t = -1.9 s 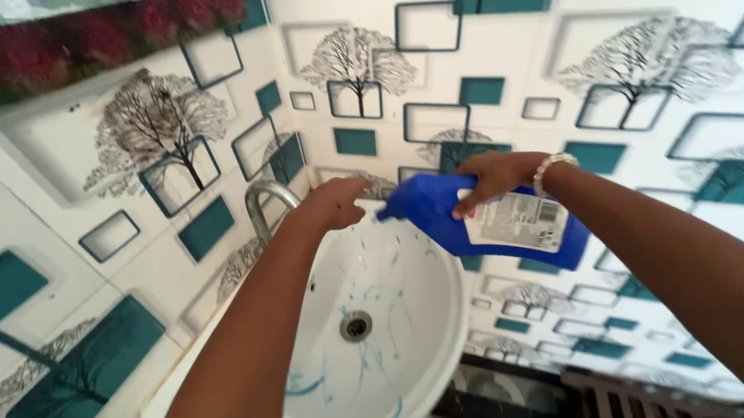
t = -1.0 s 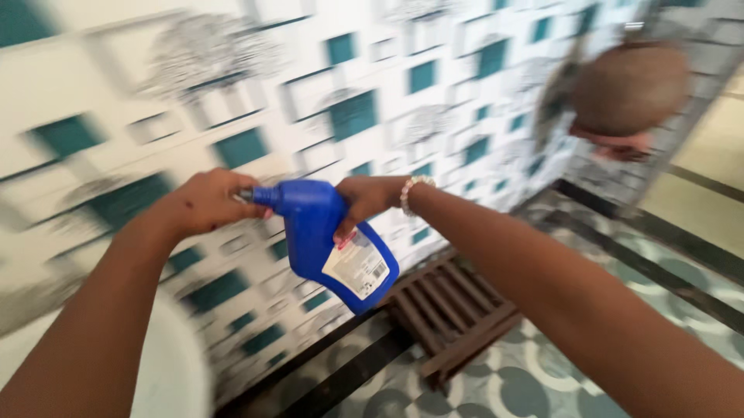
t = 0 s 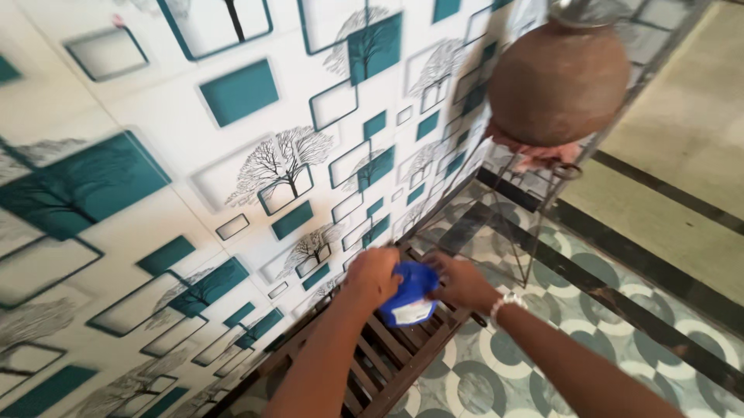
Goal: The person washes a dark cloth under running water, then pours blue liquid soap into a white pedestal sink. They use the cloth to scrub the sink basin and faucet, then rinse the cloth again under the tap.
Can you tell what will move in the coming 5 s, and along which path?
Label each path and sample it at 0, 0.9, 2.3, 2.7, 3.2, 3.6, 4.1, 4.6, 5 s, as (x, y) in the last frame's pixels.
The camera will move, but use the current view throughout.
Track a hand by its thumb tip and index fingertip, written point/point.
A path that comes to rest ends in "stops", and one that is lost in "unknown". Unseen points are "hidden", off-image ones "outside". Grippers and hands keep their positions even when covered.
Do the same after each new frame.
blue cleaner bottle: (409, 295) (354, 328) hidden hidden (362, 301) stops
dark green cloth: hidden (377, 261) (392, 240) (408, 224) (391, 198) (183, 276) outside hidden outside
left hand: (399, 282)/(391, 269) (339, 322)/(336, 311) (407, 263)/(393, 250) (405, 243)/(397, 227) (375, 198)/(368, 195) (125, 270)/(123, 266) unknown
right hand: (428, 299)/(424, 267) (365, 329)/(360, 303) (413, 249)/(400, 236) (411, 235)/(405, 220) (387, 186)/(378, 184) (185, 242)/(159, 267) unknown

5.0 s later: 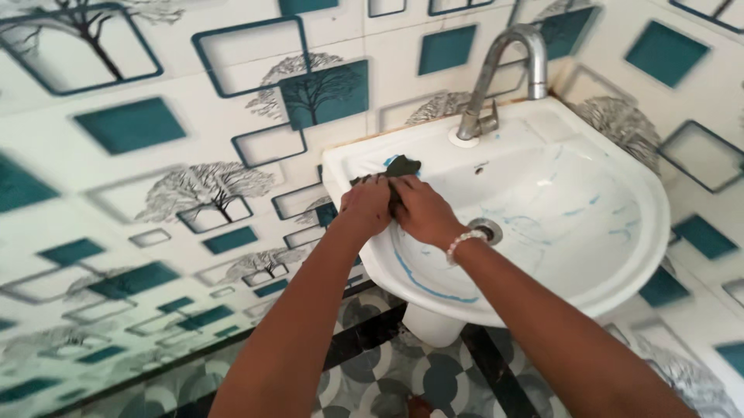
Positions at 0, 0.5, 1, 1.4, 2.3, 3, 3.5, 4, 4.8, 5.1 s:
dark green cloth: (395, 176) (399, 184) (394, 144) (393, 145) (423, 179) (436, 161) (427, 163) (400, 176) (436, 152) (454, 151)
left hand: (383, 209)/(383, 183) (374, 215)/(378, 212) (375, 185)/(379, 169) (372, 177)/(378, 164) (402, 198)/(420, 183) (409, 174)/(424, 165) (395, 185)/(407, 174) (375, 197)/(385, 188) (407, 180)/(424, 157) (424, 177)/(445, 151)
right hand: (396, 209)/(391, 178) (390, 214)/(388, 197) (389, 169)/(381, 150) (384, 171)/(381, 157) (407, 203)/(418, 176) (416, 186)/(429, 160) (404, 186)/(415, 163) (375, 201)/(391, 176) (413, 172)/(433, 152) (434, 170)/(454, 149)

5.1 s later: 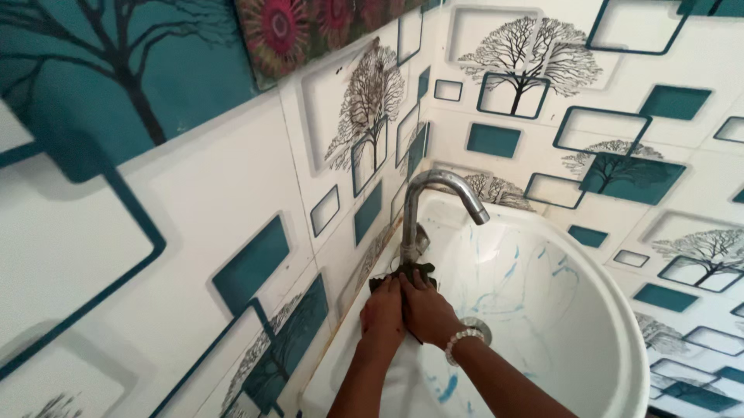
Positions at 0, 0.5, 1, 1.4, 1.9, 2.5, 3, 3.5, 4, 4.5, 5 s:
dark green cloth: (406, 275) (405, 281) (389, 327) (393, 342) (401, 300) (416, 278) (411, 323) (408, 339) (411, 300) (415, 283) (407, 318)
left hand: (395, 315)/(395, 280) (389, 321)/(390, 288) (371, 387)/(368, 342) (368, 388)/(370, 371) (381, 344)/(382, 300) (395, 311)/(398, 278) (387, 368)/(393, 325) (380, 386)/(387, 346) (381, 336)/(389, 306) (394, 308)/(394, 296) (386, 354)/(386, 321)
right hand: (403, 305)/(404, 273) (398, 318)/(401, 281) (384, 390)/(382, 332) (383, 389)/(382, 343) (391, 345)/(392, 303) (404, 321)/(410, 277) (397, 378)/(401, 325) (395, 404)/(400, 345) (396, 352)/(402, 307) (399, 320)/(406, 276) (396, 378)/(400, 324)

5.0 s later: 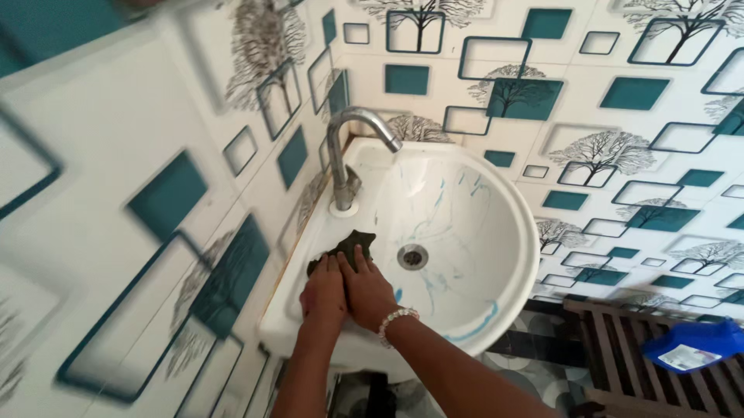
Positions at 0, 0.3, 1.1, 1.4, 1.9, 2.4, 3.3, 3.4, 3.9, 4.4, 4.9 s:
dark green cloth: (348, 248) (354, 269) (382, 270) (402, 266) (400, 210) (407, 176) (378, 186) (378, 190) (375, 211) (386, 184) (395, 160)
left hand: (333, 284)/(330, 256) (337, 307)/(334, 280) (384, 281)/(383, 267) (394, 282)/(391, 264) (404, 240)/(405, 216) (401, 189)/(401, 164) (382, 201)/(372, 187) (377, 203)/(366, 188) (360, 206)/(348, 190) (367, 186)/(355, 168) (413, 178)/(401, 157)
right hand: (344, 300)/(341, 253) (352, 323)/(344, 275) (383, 304)/(386, 276) (392, 306)/(390, 279) (401, 239)/(405, 211) (413, 187)/(412, 156) (384, 193)/(374, 178) (380, 204)/(369, 189) (371, 181)/(366, 176) (362, 164)/(358, 161) (411, 161)/(405, 154)

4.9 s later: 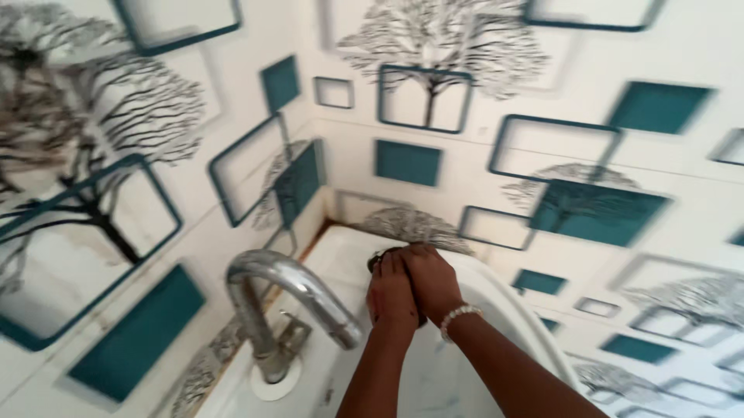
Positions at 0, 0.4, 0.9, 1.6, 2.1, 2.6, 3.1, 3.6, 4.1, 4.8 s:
dark green cloth: (387, 259) (452, 265) (367, 269) (371, 277) (472, 291) outside (462, 384) (456, 349) outside (519, 386)
left hand: (411, 283)/(399, 251) (450, 294)/(449, 262) (346, 297)/(336, 266) (349, 320)/(332, 284) (486, 354)/(458, 308) outside outside/(442, 395) (468, 406)/(438, 363) outside outside/(483, 396)
right hand: (407, 271)/(400, 257) (467, 286)/(460, 264) (347, 288)/(342, 266) (363, 304)/(358, 272) (464, 324)/(453, 293) outside outside/(446, 384) (465, 404)/(436, 359) outside (496, 411)/(506, 372)

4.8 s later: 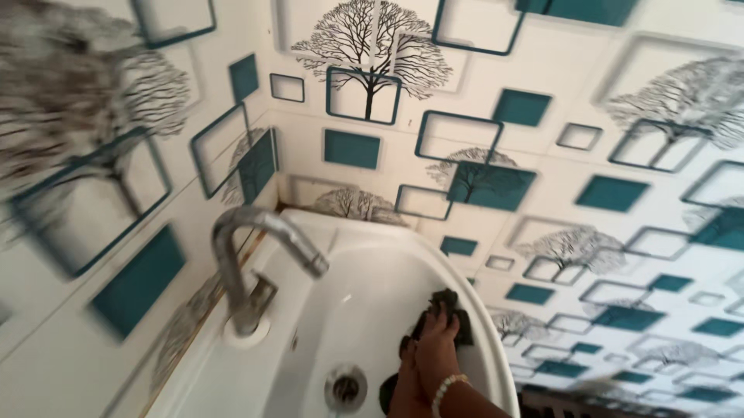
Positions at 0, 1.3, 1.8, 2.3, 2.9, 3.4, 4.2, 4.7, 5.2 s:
dark green cloth: (442, 320) (300, 308) (273, 397) (282, 397) (308, 321) (311, 297) outside (333, 407) outside
left hand: (431, 372)/(416, 333) (302, 356)/(297, 323) (263, 409)/(268, 373) outside/(270, 382) (295, 326)/(297, 313) (307, 309)/(298, 308) outside outside outside
right hand: (426, 342)/(432, 312) (299, 345)/(310, 311) outside/(278, 375) outside/(293, 367) (304, 337)/(324, 304) (296, 315)/(314, 276) outside outside outside

